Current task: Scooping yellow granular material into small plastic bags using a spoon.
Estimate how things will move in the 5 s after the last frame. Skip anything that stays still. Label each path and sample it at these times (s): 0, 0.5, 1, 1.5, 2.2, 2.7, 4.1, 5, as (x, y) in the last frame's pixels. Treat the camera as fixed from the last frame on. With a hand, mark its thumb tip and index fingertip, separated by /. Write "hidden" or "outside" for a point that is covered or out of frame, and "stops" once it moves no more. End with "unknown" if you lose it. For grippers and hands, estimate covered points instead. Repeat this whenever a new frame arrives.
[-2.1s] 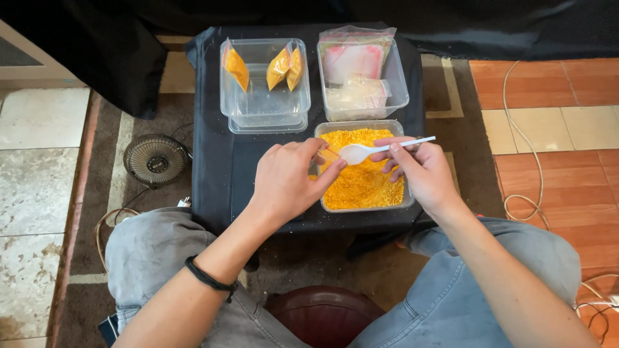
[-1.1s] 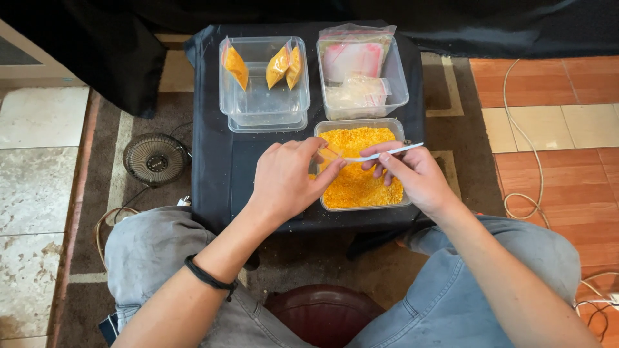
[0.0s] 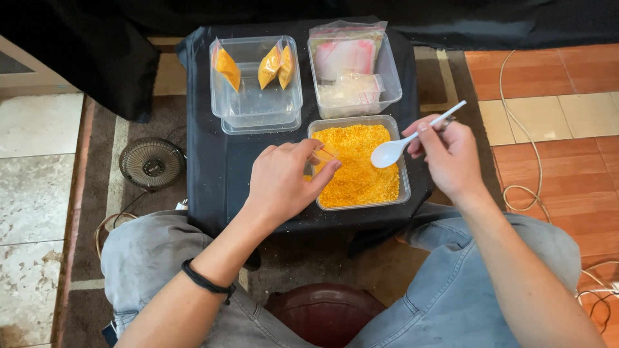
white plastic spoon: (414, 135) (410, 134) (411, 146) (403, 136) (400, 140) (416, 127) (408, 142) (402, 130)
small clear zip bag: (320, 160) (326, 166) (334, 170) (330, 166) stops
left hand: (335, 163)/(317, 147) (338, 167)/(324, 154) (346, 176)/(337, 161) (342, 170)/(332, 155) (340, 174)/(326, 155) (344, 174)/(328, 153) (341, 172)/(324, 150) (341, 171)/(325, 149)
right hand: (421, 127)/(404, 133) (422, 124)/(402, 131) (423, 138)/(400, 139) (412, 130)/(395, 132) (408, 138)/(389, 136) (424, 123)/(408, 122) (411, 139)/(395, 132) (409, 129)/(395, 125)

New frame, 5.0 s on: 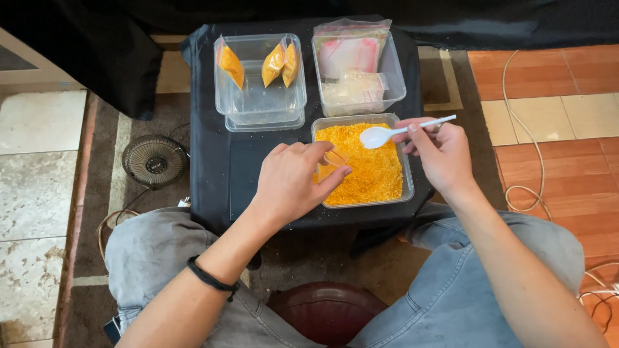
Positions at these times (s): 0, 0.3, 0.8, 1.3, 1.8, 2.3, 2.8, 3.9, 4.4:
white plastic spoon: (404, 129) (405, 127) (393, 154) (409, 126) (399, 133) (389, 147) (414, 130) (409, 136) (419, 130)
right hand: (412, 127)/(398, 123) (412, 126)/(398, 123) (401, 150)/(384, 144) (417, 126)/(402, 123) (406, 131)/(390, 127) (398, 144)/(382, 139) (421, 128)/(406, 124) (415, 134)/(401, 136) (432, 121)/(412, 128)

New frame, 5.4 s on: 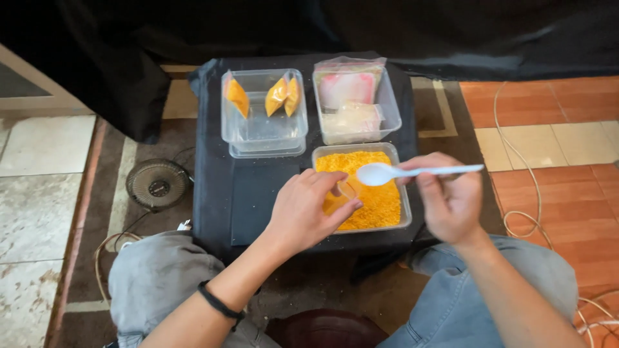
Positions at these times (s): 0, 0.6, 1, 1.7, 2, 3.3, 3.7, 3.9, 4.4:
white plastic spoon: (414, 172) (407, 167) (409, 164) (404, 167) (408, 165) (439, 150) (423, 149) (417, 154) (417, 154)
left hand: (356, 203)/(344, 176) (358, 205)/(347, 179) (358, 203)/(344, 178) (358, 203)/(344, 178) (359, 201)/(345, 178) (363, 203)/(356, 181) stops
right hand: (420, 172)/(399, 168) (412, 165)/(397, 165) (414, 162)/(402, 164) (409, 164)/(396, 165) (412, 161)/(400, 165) (451, 146)/(425, 145) (434, 144)/(416, 143) (425, 151)/(410, 149) (430, 150)/(410, 149)

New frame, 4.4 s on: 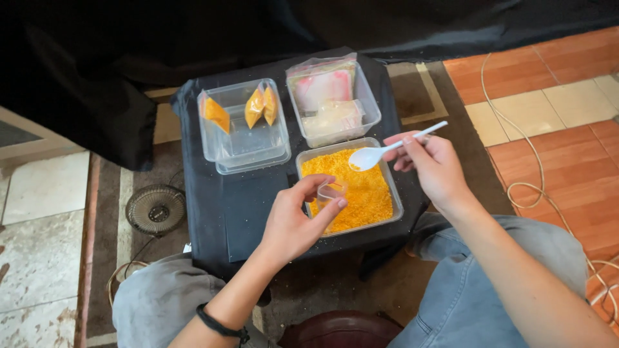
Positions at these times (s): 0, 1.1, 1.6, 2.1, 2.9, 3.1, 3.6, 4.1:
white plastic spoon: (396, 145) (396, 152) (400, 150) (402, 150) (401, 150) (398, 168) (404, 158) (393, 161)
right hand: (408, 139)/(388, 141) (406, 146)/(388, 148) (413, 143)/(393, 145) (410, 147)/(391, 147) (413, 144)/(393, 145) (408, 164)/(386, 162) (411, 154)/(395, 153) (400, 157)/(383, 156)

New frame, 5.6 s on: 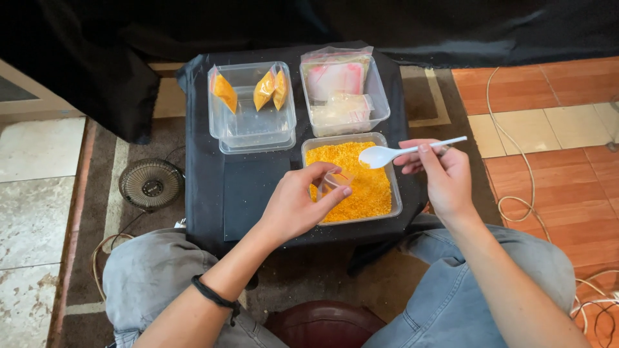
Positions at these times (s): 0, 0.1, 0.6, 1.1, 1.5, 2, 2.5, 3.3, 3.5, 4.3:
white plastic spoon: (409, 150) (410, 150) (408, 160) (393, 157) (403, 151) (404, 152) (387, 158) (410, 151) (398, 152) (400, 150)
right hand: (423, 143)/(403, 143) (425, 144)/(403, 141) (414, 158)/(393, 153) (404, 152)/(388, 151) (417, 146)/(398, 143) (414, 150)/(396, 147) (396, 158)/(381, 154) (421, 150)/(399, 146) (409, 151)/(392, 147) (414, 151)/(395, 143)

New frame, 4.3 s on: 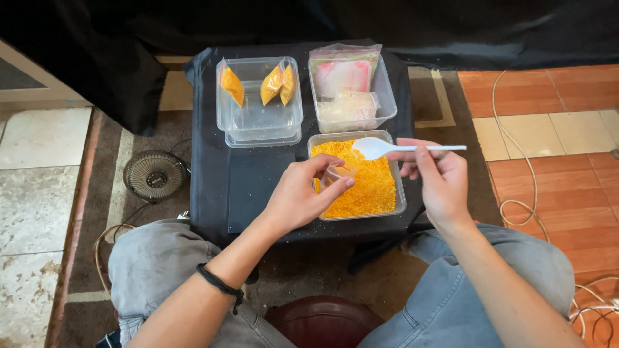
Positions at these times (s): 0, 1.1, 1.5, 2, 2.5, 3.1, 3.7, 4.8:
white plastic spoon: (406, 148) (391, 154) (397, 162) (394, 153) (398, 152) (407, 147) (399, 150) (390, 157)
right hand: (420, 149)/(402, 141) (400, 154)/(384, 148) (409, 163)/(390, 154) (404, 155)/(387, 150) (409, 151)/(391, 147) (419, 146)/(401, 140) (410, 148)/(392, 144) (400, 156)/(384, 152)

